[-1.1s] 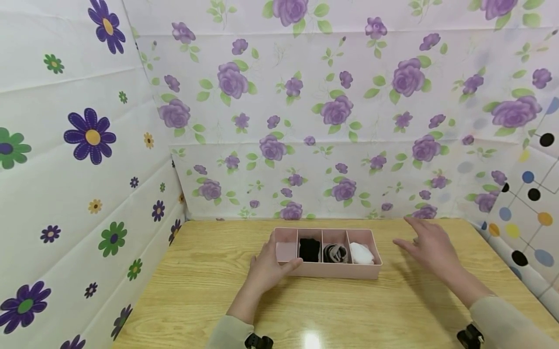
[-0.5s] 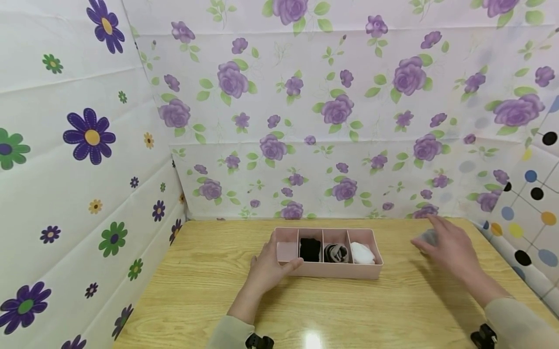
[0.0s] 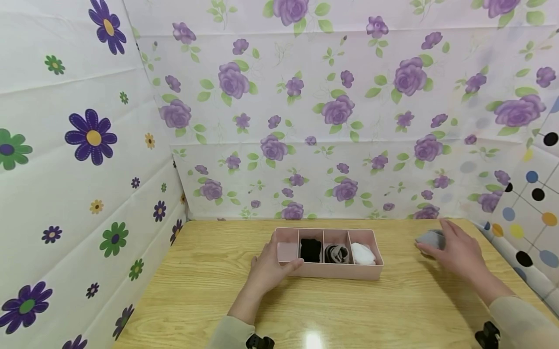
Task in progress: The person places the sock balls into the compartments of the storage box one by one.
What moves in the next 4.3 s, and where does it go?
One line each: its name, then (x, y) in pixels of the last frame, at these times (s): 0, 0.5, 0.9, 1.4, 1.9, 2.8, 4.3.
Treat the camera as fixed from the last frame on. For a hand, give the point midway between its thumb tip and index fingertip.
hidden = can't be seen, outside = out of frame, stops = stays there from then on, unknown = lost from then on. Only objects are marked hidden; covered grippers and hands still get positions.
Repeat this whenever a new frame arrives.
gray sock ball: (431, 240) (431, 240) (431, 240) (430, 241) (430, 240) (423, 236) (365, 222)
right hand: (422, 228) (423, 230) (423, 231) (422, 236) (421, 237) (411, 230) (357, 218)

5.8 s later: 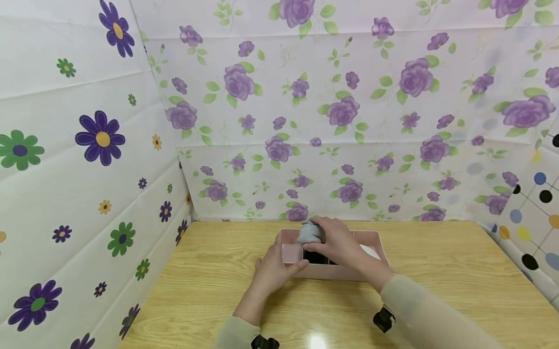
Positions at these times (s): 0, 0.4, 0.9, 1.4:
right hand: (303, 231) (296, 232) (295, 233) (292, 236)

